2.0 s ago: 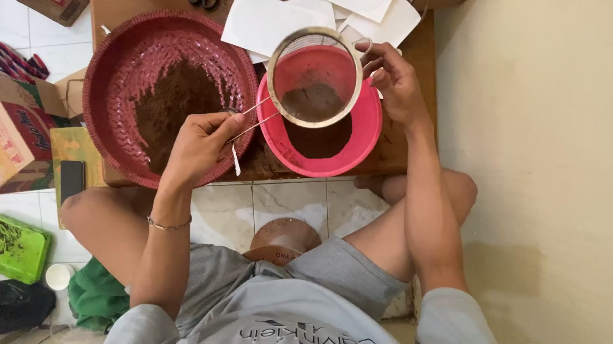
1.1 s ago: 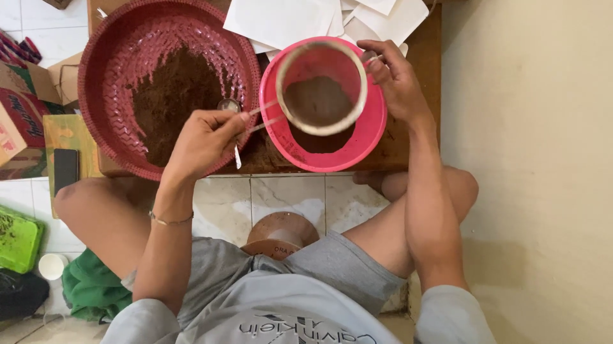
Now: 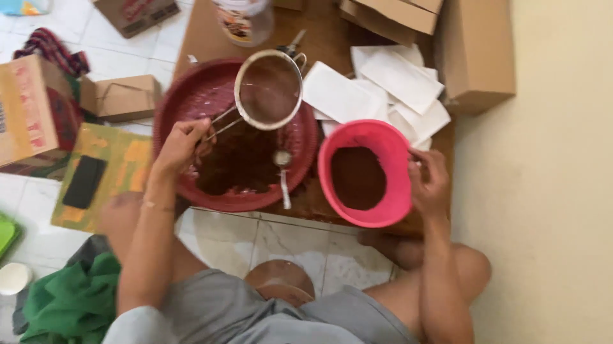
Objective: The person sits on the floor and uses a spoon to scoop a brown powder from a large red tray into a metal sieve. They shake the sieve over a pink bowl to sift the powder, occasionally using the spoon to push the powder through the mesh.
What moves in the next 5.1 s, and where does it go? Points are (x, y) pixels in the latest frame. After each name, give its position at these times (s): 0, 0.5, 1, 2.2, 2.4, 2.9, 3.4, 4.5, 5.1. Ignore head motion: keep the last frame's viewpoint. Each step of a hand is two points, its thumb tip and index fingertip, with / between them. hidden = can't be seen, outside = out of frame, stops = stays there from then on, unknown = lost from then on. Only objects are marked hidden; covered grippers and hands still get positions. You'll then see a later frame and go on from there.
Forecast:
metal mesh sieve: (268, 90) (210, 85) (201, 100) (196, 95) (196, 96) (200, 96) (210, 106) (188, 98) (191, 97)
metal spoon: (284, 175) (284, 175) (285, 183) (262, 143) (259, 143) (269, 130) (252, 116) (259, 138) (258, 101)
left hand: (207, 119)/(206, 140) (150, 110)/(162, 135) (144, 112)/(161, 134) (151, 113)/(163, 133) (152, 114)/(163, 134) (158, 115)/(160, 141) (162, 120)/(170, 144) (136, 109)/(152, 130) (142, 110)/(158, 130)
right hand: (410, 162)/(408, 151) (297, 247)/(284, 261) (283, 206)/(281, 217) (258, 169)/(254, 168) (258, 172)/(256, 177) (263, 164)/(259, 157) (249, 149)/(246, 130) (265, 170)/(259, 152) (254, 120)/(253, 107)

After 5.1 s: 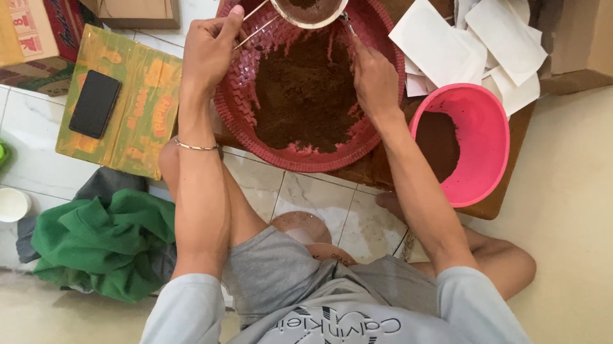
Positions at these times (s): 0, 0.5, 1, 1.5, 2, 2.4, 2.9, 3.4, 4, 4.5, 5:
metal mesh sieve: (308, 7) outside outside (312, 4) (321, 19) (323, 24) (327, 24) (328, 24) (329, 25) (330, 25) (334, 22)
metal spoon: (349, 27) (357, 33) (367, 72) (383, 73) (397, 88) (363, 142) (380, 110) (389, 113) (366, 127) (375, 123) (371, 121)
left hand: (238, 10)/(248, 44) (240, 9)/(249, 42) (241, 10)/(251, 45) (245, 10)/(253, 41) (252, 9)/(257, 47) (253, 14)/(258, 46) (255, 14)/(260, 48) (260, 19)/(264, 52) (260, 19)/(262, 53) (261, 21)/(265, 49) (260, 20)/(252, 50)
right hand: (355, 53)/(355, 35) (367, 65)/(365, 43) (382, 105)/(375, 82) (388, 109)/(385, 77) (391, 117)/(397, 97) (366, 184)/(367, 159) (370, 151)/(379, 128) (387, 149)/(390, 129) (374, 159)/(371, 144) (378, 155)/(376, 137) (381, 150)/(378, 134)

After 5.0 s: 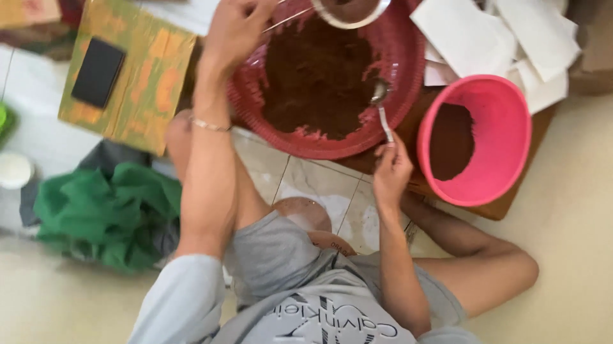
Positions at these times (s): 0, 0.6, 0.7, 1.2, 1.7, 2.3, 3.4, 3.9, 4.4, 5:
metal mesh sieve: (350, 7) outside outside (350, 11) (354, 31) outside outside (405, 79) (446, 131) (446, 138)
metal spoon: (381, 112) (392, 97) (398, 91) (406, 64) (398, 60) (380, 106) (340, 117) stops
left hand: (272, 1)/(263, 33) (262, 4)/(249, 31) (263, 1)/(250, 37) (276, 15)/(265, 60) (279, 23)/(269, 63) outside/(254, 39) (243, 20)/(243, 60) (312, 104)/(308, 139) (365, 155)/(362, 179) (366, 157)/(365, 181)
right hand: (389, 144)/(387, 128) (407, 139)/(408, 120) (414, 138)/(413, 117) (422, 120)/(419, 97) (413, 112)/(411, 89) (401, 143)/(397, 123) (404, 237)/(385, 198) (490, 166)/(487, 151) (497, 156)/(496, 142) (523, 138)/(531, 103)

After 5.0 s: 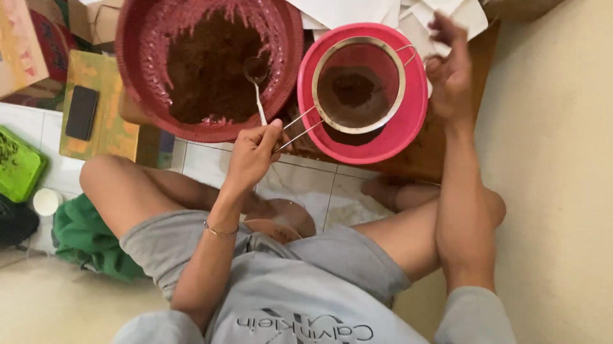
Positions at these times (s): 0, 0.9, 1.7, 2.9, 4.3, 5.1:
metal mesh sieve: (358, 85) (365, 100) (367, 96) (373, 85) (407, 83) (403, 69)
left hand: (276, 123)/(287, 147) (292, 133)/(292, 155) (285, 129)/(284, 154) (288, 109)/(284, 132) (317, 100)/(311, 125) (316, 90)/(303, 118)
right hand: (427, 56)/(435, 15) (412, 90)/(428, 19) (418, 86)/(434, 19) (432, 94)/(440, 40) (462, 75)/(466, 21) (472, 76)/(478, 27)

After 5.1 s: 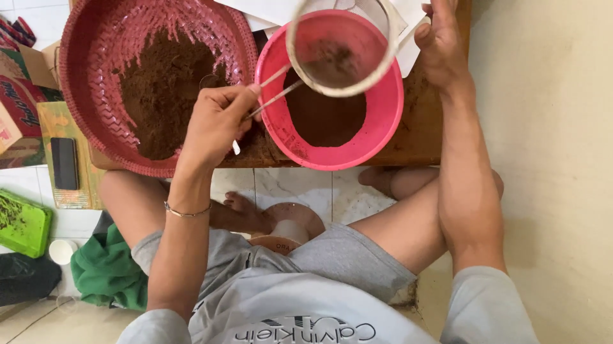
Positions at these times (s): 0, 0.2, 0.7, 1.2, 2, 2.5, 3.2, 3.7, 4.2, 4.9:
metal mesh sieve: (342, 43) (348, 53) (341, 46) (224, 105) (109, 91) (104, 89) (115, 92) (83, 92) (94, 103) (94, 100)
metal spoon: (214, 85) (214, 85) (214, 85) (214, 85) (214, 85) (206, 108) (92, 110) (154, 95) (171, 95) (83, 110)
left hand: (255, 89)/(247, 122) (261, 95)/(271, 115) (255, 92)/(268, 109) (165, 173)/(182, 190) (93, 170)/(109, 179) (99, 160)/(116, 173) (109, 160)/(123, 173) (84, 163)/(99, 174) (93, 170)/(106, 181) (93, 169)/(107, 181)
right hand: (422, 33)/outside (423, 36)/outside (419, 35)/outside (374, 39)/outside (277, 170)/(280, 184) (240, 132)/(244, 145) (151, 137)/(139, 126) (190, 126)/(186, 116) (205, 124)/(200, 117) (129, 152)/(116, 141)

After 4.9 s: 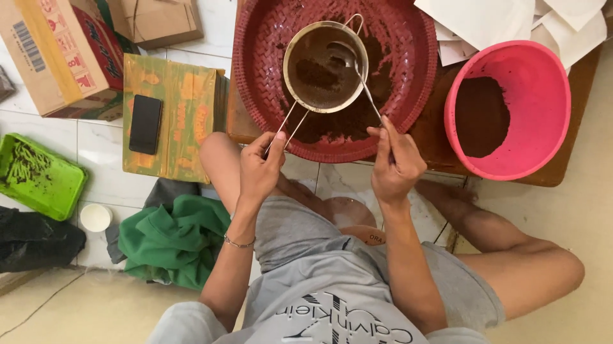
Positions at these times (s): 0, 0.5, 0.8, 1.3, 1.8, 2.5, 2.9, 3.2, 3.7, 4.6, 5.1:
metal mesh sieve: (326, 67) (323, 67) (296, 60) (315, 72) (334, 75) (321, 75) (331, 76) (322, 76) (313, 80) (403, 95) (415, 110)
metal spoon: (360, 76) (383, 73) (410, 97) (417, 94) (391, 80) (415, 106) (375, 87) (421, 88) (389, 124) stops
left hand: (282, 136)/(292, 152) (276, 134)/(287, 148) (256, 130)/(270, 145) (272, 139)/(283, 154) (285, 141)/(295, 156) (276, 142)/(286, 157) (284, 144)/(294, 159) (279, 145)/(290, 159) (278, 149)/(289, 161) (348, 164)/(355, 176) (361, 174)/(367, 188)
right hand: (386, 129)/(382, 115) (409, 129)/(410, 115) (418, 131)/(418, 121) (438, 137)/(434, 125) (408, 142)/(407, 130) (433, 149)/(432, 134) (395, 139)/(396, 125) (437, 146)/(441, 129) (402, 174)/(422, 161) (358, 181)/(357, 171) (349, 175)/(348, 164)

